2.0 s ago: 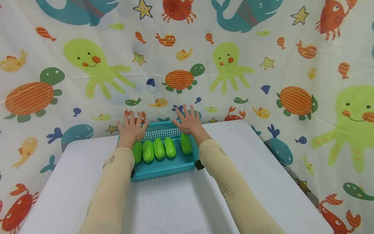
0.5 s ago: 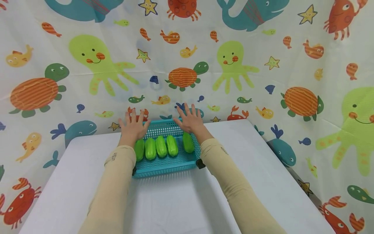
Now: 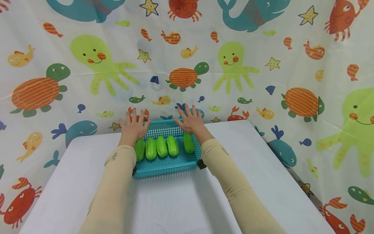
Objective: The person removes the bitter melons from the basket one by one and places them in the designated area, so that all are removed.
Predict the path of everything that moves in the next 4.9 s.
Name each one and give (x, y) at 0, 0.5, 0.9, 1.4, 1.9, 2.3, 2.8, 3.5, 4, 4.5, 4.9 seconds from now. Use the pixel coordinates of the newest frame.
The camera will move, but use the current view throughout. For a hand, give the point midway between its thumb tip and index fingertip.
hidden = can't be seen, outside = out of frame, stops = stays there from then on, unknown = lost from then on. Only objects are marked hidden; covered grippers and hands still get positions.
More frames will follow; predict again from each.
right hand: (173, 113) (173, 114) (178, 123) (178, 128) (174, 129) (171, 131) (168, 131) (163, 127) (163, 128) (167, 131) (167, 133)

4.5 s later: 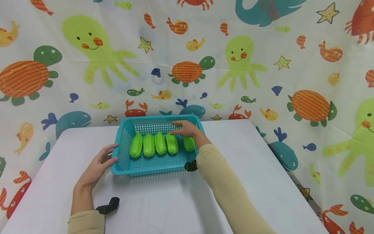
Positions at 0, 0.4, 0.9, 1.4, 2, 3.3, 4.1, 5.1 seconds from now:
green bitter melon: (172, 144) (172, 144) (172, 144) (172, 144) (172, 144) (172, 143) (172, 143) (171, 123)
right hand: (167, 128) (167, 130) (166, 129) (167, 131) (166, 140) (164, 141) (164, 141) (163, 118)

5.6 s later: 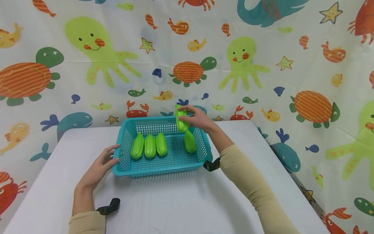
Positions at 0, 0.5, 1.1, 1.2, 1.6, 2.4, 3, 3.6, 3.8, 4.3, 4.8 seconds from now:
green bitter melon: (182, 119) (200, 118) (215, 131) (215, 136) stops
right hand: (175, 114) (196, 114) (211, 127) (210, 132) (210, 137) (209, 134) (210, 119) (186, 106) (177, 109) (161, 120) (159, 131)

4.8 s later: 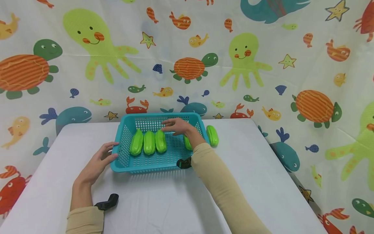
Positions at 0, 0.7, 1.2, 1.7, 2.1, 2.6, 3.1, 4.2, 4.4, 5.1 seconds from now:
green bitter melon: (161, 142) (161, 142) (161, 142) (162, 144) (162, 144) (162, 144) (164, 140) (168, 117) (173, 114) (198, 110)
right hand: (158, 127) (156, 126) (155, 135) (155, 138) (154, 138) (155, 140) (155, 137) (163, 113) (168, 110) (195, 106)

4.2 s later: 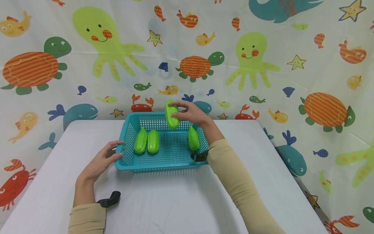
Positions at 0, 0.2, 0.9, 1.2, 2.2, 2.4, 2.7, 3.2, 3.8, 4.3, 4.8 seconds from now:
green bitter melon: (172, 114) (176, 112) (202, 109) (209, 111) (229, 131) (230, 134) (229, 137) stops
right hand: (167, 110) (172, 108) (199, 105) (206, 107) (225, 128) (226, 131) (225, 133) (223, 133) (223, 132) (225, 124) (218, 111)

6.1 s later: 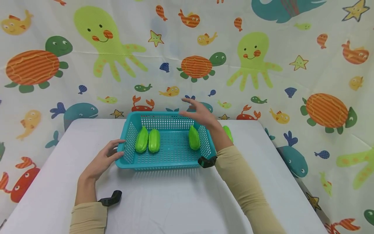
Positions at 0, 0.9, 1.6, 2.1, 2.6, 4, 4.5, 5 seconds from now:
right hand: (177, 106) (160, 121) (155, 127) (153, 126) (148, 125) (149, 137) (148, 139) (148, 140)

